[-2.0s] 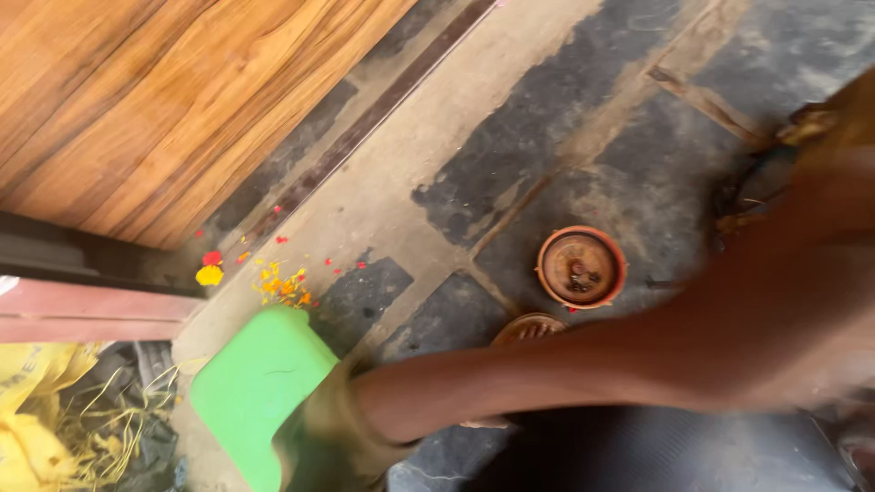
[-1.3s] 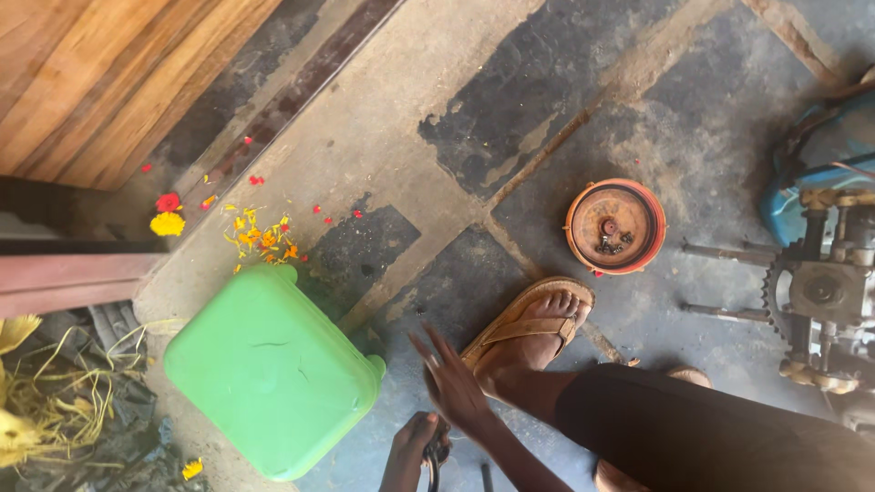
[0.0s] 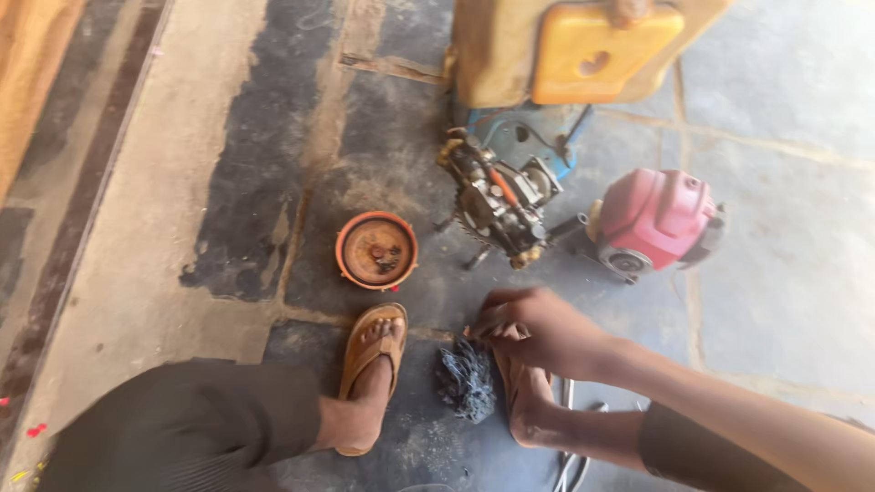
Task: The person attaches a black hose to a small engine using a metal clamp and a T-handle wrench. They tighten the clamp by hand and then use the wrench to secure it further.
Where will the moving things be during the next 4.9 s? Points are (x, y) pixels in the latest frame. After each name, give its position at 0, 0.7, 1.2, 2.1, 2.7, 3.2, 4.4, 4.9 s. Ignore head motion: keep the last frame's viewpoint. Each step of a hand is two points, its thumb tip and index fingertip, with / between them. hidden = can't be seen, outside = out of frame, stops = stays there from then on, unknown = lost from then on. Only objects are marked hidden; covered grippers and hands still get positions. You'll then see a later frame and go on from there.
black hose with valve fitting: hidden (518, 422) (500, 388) (486, 379) (443, 379) (436, 371) (470, 363) (488, 352)
left hand: (394, 399)/(422, 395) (488, 365)/(513, 378) (482, 336)/(509, 351) (479, 334)/(505, 347) (414, 328)/(439, 343) (410, 320)/(426, 328) (409, 330)/(431, 326) (426, 330)/(436, 327)
right hand: (495, 348)/(478, 337) (537, 409)/(545, 399) (511, 374)/(511, 360) (499, 357)/(504, 336) (490, 360)/(481, 339) (436, 284)/(433, 281) (496, 399)/(493, 387) (483, 415)/(489, 402)

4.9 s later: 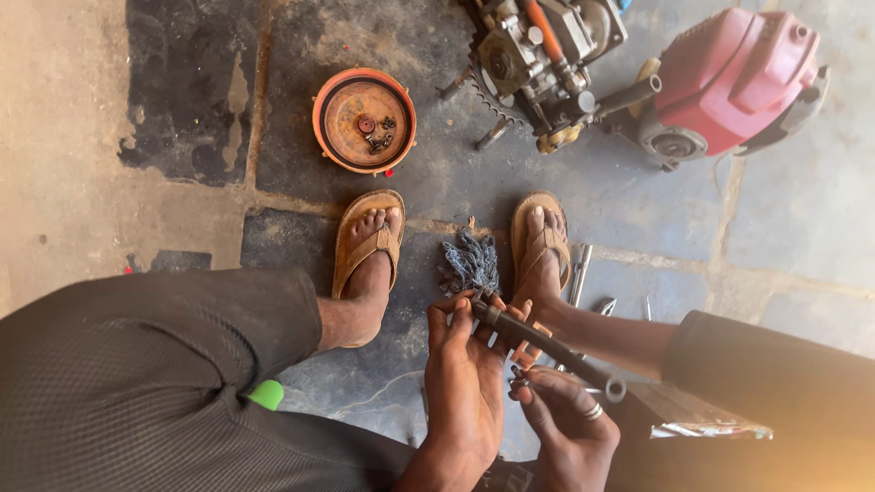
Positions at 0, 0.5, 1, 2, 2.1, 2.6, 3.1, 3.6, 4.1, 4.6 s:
black hose with valve fitting: (539, 343) (540, 332) (559, 340) (572, 346) (573, 348) (579, 361) (729, 375) (639, 202) (618, 175) (611, 173)
small metal clamp bolt: (518, 381) (516, 362) hidden hidden hidden hidden hidden hidden hidden hidden
left hand: (458, 307)/(471, 302) (464, 304)/(478, 303) (476, 304)/(487, 301) (488, 305)/(497, 310) (488, 306)/(497, 309) (491, 310)/(500, 313) (625, 287)/(635, 284) (578, 161)/(578, 159) (576, 137)/(577, 133) (580, 136)/(577, 134)
right hand: (523, 398)/(532, 383) (531, 374)/(531, 356) (501, 364)/(500, 350) (496, 348)/(495, 332) (490, 346)/(493, 332) (554, 408)/(590, 360) (725, 427)/(723, 377) (615, 226)/(623, 197) (593, 199)/(610, 172) (588, 207)/(610, 178)

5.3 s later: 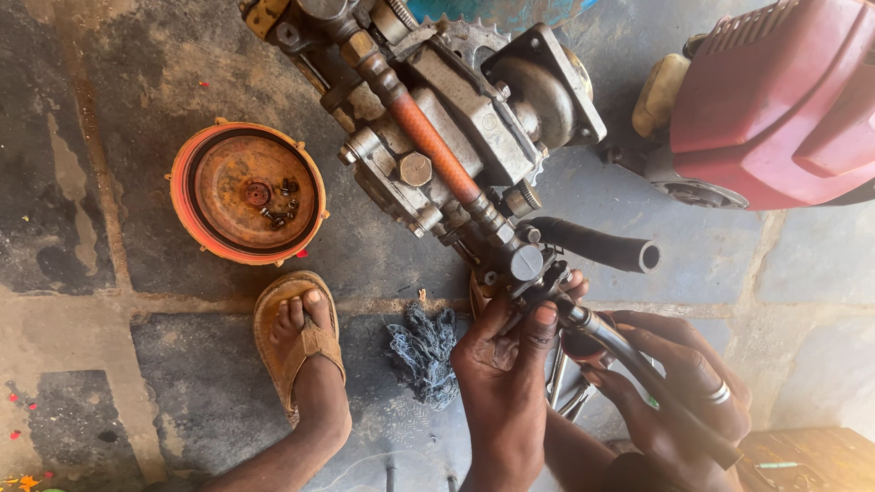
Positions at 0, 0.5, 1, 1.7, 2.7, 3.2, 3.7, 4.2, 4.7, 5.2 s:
black hose with valve fitting: (622, 353) (610, 349) (613, 355) (605, 360) (606, 370) (611, 364) (607, 366) (614, 362) (627, 342) (643, 345)
metal pump unit with orange tube: (437, 139) (437, 139) (437, 139) (437, 139) (432, 143) (428, 143) (425, 141) (420, 140) (415, 140) (399, 138)
left hand: (548, 309)/(558, 277) (536, 309)/(518, 289) (537, 322)/(500, 282) (569, 357)/(504, 283) (594, 375)/(495, 283) (599, 364)/(494, 282) (602, 370)/(495, 284) (603, 364)/(497, 270) (611, 332)/(507, 272) (623, 346)/(503, 272)
right hand: (589, 376)/(624, 334) (565, 354)/(606, 314) (498, 342)/(501, 304) (586, 352)/(592, 301) (583, 361)/(583, 327) (589, 381)/(581, 333) (581, 376)/(577, 330) (593, 371)/(586, 327) (608, 361)/(597, 313) (615, 363)/(589, 299)

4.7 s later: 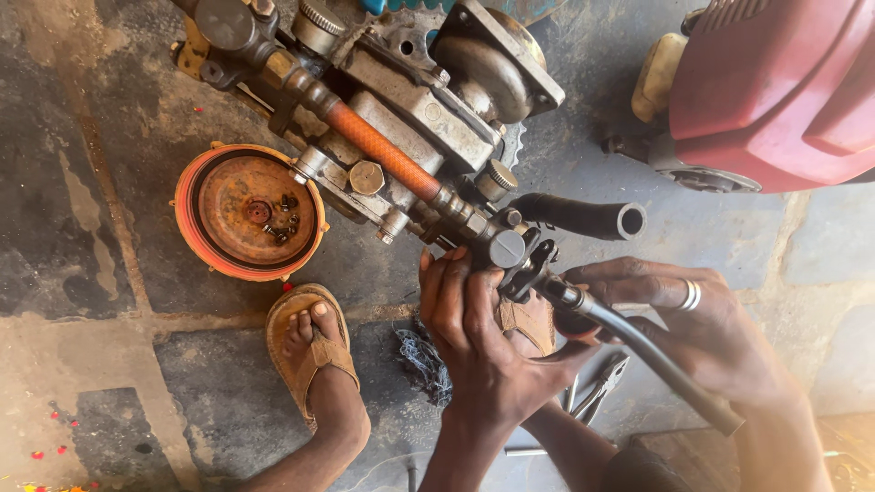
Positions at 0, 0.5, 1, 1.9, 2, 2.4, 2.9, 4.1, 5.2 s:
black hose with valve fitting: (622, 331) (638, 334) (645, 337) (645, 343) (647, 345) (656, 344) (656, 343) (634, 338) (632, 336)
T-handle socket wrench: (572, 386) (572, 386) (572, 386) (572, 386) (572, 386) (603, 354) (631, 325) (605, 239) (617, 365)
left hand: (607, 320)/(487, 265) (620, 334)/(480, 267) (630, 328)/(497, 269) (630, 322)/(507, 267) (630, 323)/(506, 268) (632, 322)/(502, 264) (631, 327)/(495, 257) (628, 330)/(495, 256) (629, 338)/(495, 259)
right hand: (606, 351)/(591, 301) (611, 353)/(581, 287) (535, 320)/(544, 299) (486, 317)/(496, 300) (486, 317)/(496, 300) (493, 319)/(502, 304) (561, 370)/(571, 354) (580, 255)/(554, 229) (610, 362)/(634, 180)

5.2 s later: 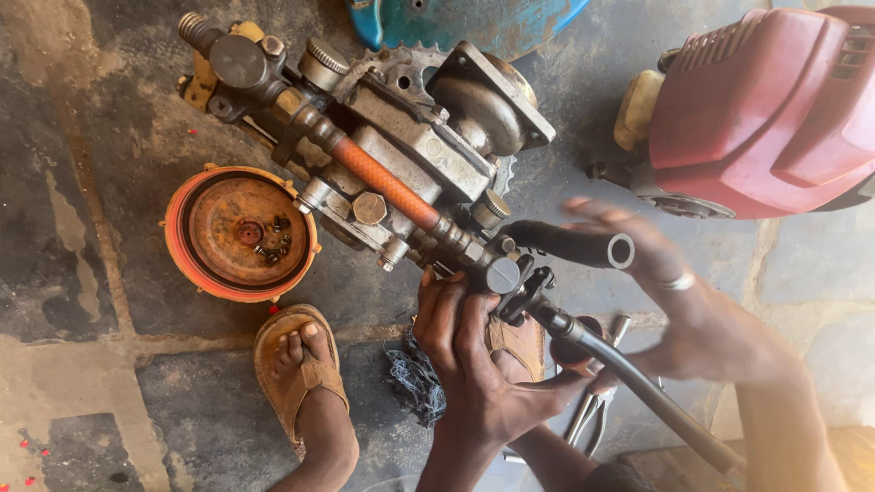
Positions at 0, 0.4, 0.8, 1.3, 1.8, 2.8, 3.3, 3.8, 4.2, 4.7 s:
black hose with valve fitting: (612, 361) (600, 363) (583, 371) (545, 390) (539, 380) (532, 382) (523, 383) (521, 381) (520, 380) (510, 383)
left hand: (610, 362)/(482, 290) (595, 361)/(479, 282) (583, 376)/(473, 287) (547, 390)/(447, 292) (542, 385)/(439, 292) (531, 385)/(427, 295) (518, 375)/(428, 303) (519, 375)/(422, 307) (522, 379)/(423, 307) (509, 371)/(421, 308)
right hand: (593, 386)/(607, 216) (583, 360)/(540, 254) (576, 375)/(536, 272) (539, 390)/(517, 284) (528, 378)/(513, 290) (519, 374)/(509, 303) (512, 375)/(503, 306) (505, 370)/(498, 311) (505, 376)/(495, 310) (508, 386)/(497, 308)

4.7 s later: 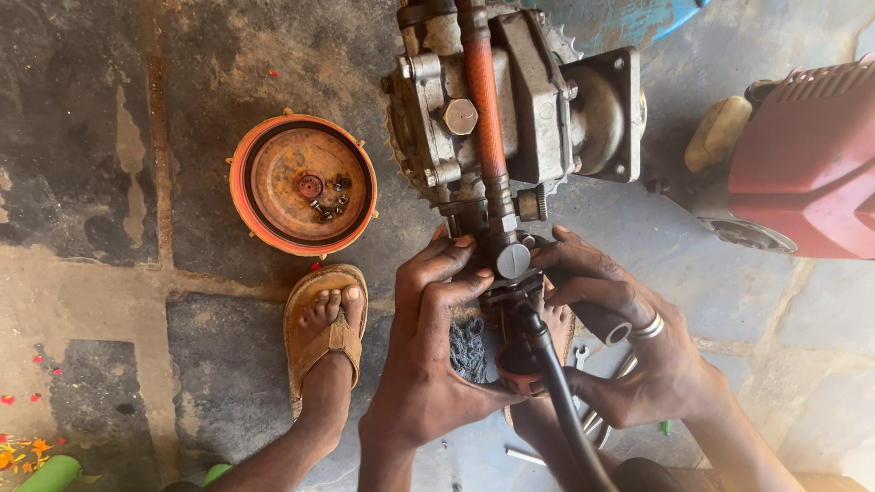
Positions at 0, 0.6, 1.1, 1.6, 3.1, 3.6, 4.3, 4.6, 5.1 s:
black hose with valve fitting: (551, 372) (548, 374) (551, 376) (548, 376) (525, 386) (488, 380) (484, 370) (484, 372) (496, 370)
metal pump unit with orange tube: (489, 112) (488, 112) (496, 111) (493, 109) (499, 99) (482, 97) (484, 98) (475, 99) (469, 99)
left hand: (543, 360)/(478, 279) (535, 373)/(487, 275) (531, 375)/(494, 277) (533, 419)/(481, 273) (467, 307)/(444, 261) (468, 295)/(442, 263) (464, 283)/(441, 280) (463, 282)/(446, 250) (486, 280)/(486, 262)
right hand: (539, 375)/(557, 295) (541, 390)/(567, 274) (532, 376)/(553, 288) (524, 388)/(557, 292) (503, 368)/(470, 264) (483, 355)/(460, 257) (489, 341)/(464, 248) (493, 347)/(464, 244) (493, 338)/(455, 249)

